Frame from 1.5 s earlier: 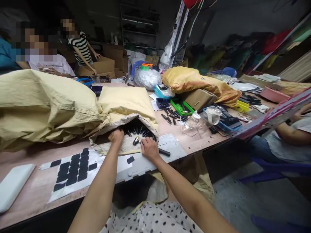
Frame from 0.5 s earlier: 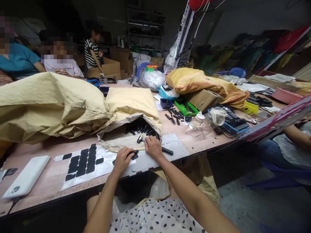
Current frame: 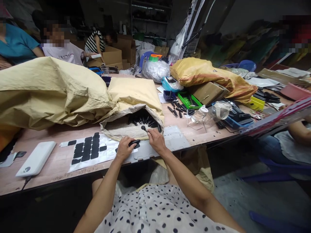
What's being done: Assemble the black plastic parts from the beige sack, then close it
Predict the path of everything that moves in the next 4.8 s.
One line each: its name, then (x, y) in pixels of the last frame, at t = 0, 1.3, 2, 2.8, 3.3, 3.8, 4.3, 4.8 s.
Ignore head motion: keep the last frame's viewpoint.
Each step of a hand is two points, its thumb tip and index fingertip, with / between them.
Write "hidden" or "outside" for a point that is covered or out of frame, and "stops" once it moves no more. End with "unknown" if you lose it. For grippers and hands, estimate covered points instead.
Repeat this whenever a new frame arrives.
black plastic part: (134, 142) (134, 143) (144, 171) hidden hidden hidden hidden hidden
black plastic part: hidden hidden hidden hidden hidden (130, 128) (134, 143) (134, 142)
left hand: (134, 143)/(136, 141) (134, 143)/(136, 141) (143, 171)/(146, 169) (143, 179)/(144, 180) (130, 121)/(128, 118) (130, 130)/(131, 127) (133, 144)/(134, 141) (133, 143)/(134, 141)

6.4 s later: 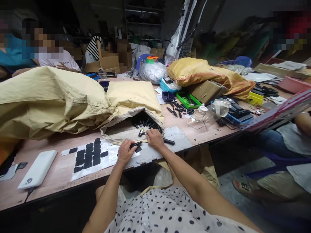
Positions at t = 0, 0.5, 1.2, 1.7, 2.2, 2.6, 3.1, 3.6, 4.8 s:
small hammer with black handle: (157, 138) (157, 139) (157, 139) (156, 139) (156, 138) (157, 138) (157, 141) (155, 150) (158, 137)
black plastic part: (136, 144) (149, 178) hidden hidden hidden hidden hidden hidden hidden
black plastic part: hidden hidden hidden hidden (131, 126) (133, 148) (134, 146) (134, 145) (135, 148)
left hand: (135, 145)/(135, 144) (147, 181)/(149, 180) (151, 170)/(149, 175) (136, 125)/(133, 123) (132, 126)/(131, 127) (132, 150)/(132, 147) (135, 147)/(135, 146) (135, 147)/(135, 146) (137, 150)/(137, 149)
right hand: (147, 135)/(145, 133) (146, 135)/(145, 133) (146, 135)/(145, 133) (146, 136)/(145, 134) (146, 135)/(145, 133) (146, 135)/(145, 133) (148, 136)/(145, 135) (145, 145)/(142, 144) (147, 135)/(146, 133)

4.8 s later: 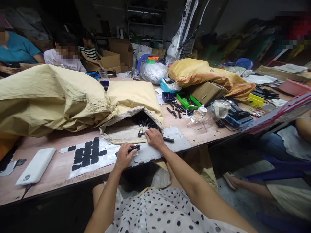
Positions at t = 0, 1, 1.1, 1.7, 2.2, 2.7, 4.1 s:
left hand: (136, 149)/(136, 149) (145, 175)/(147, 176) (148, 172)/(149, 174) (134, 117)/(134, 120) (131, 121)/(131, 122) (132, 140)/(132, 137) (133, 141)/(134, 139)

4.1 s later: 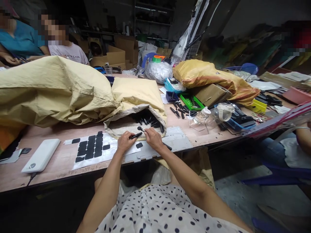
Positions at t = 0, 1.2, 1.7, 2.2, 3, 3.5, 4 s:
left hand: (135, 138)/(135, 136) (133, 178)/(135, 177) (141, 128)/(141, 129) unknown

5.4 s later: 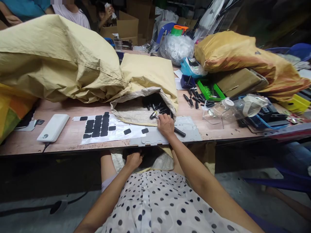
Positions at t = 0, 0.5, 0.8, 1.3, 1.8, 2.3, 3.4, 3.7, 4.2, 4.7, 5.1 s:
small hammer with black handle: (169, 126) (167, 125) (167, 126) (167, 126) (166, 125) (161, 129) (165, 124) stops
black plastic part: hidden hidden hidden (140, 114) (142, 121) (142, 119) (141, 119) (144, 141) hidden hidden hidden
left hand: (141, 155)/(142, 153) (156, 132)/(154, 136) (143, 101)/(142, 102) (141, 116)/(141, 114) (142, 122)/(143, 120) (142, 122)/(143, 120) (141, 119)/(143, 119) (146, 142)/(148, 140) (140, 163)/(142, 159) (140, 104)/(138, 107) (141, 113)/(140, 113)
right hand: (157, 119)/(157, 118) (157, 119)/(157, 119) (156, 120)/(156, 119) (156, 119)/(156, 119) (156, 118)/(154, 118) (151, 120)/(149, 120) (155, 119)/(154, 118) stops

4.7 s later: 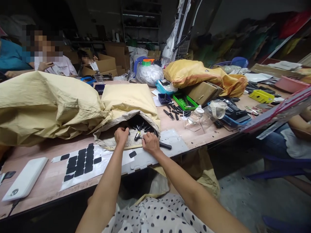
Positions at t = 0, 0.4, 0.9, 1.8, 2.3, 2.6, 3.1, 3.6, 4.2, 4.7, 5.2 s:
black plastic part: hidden (127, 135) (130, 144) (131, 145) (130, 146) (141, 177) hidden hidden hidden hidden hidden
left hand: (127, 128)/(126, 130) (129, 136)/(128, 136) (131, 146)/(131, 145) (131, 146)/(131, 145) (131, 146)/(131, 147) (143, 176)/(143, 179) (145, 171)/(145, 173) (134, 126)/(132, 126) (129, 144)/(130, 141) stops
right hand: (143, 139)/(143, 139) (143, 139)/(143, 138) (142, 139)/(139, 137) (141, 139)/(139, 137) (144, 138)/(143, 136) (144, 138)/(143, 136) (144, 138)/(143, 137) (144, 139)/(143, 138) (145, 139)/(144, 138) (140, 139)/(137, 137) (137, 138)/(135, 137)

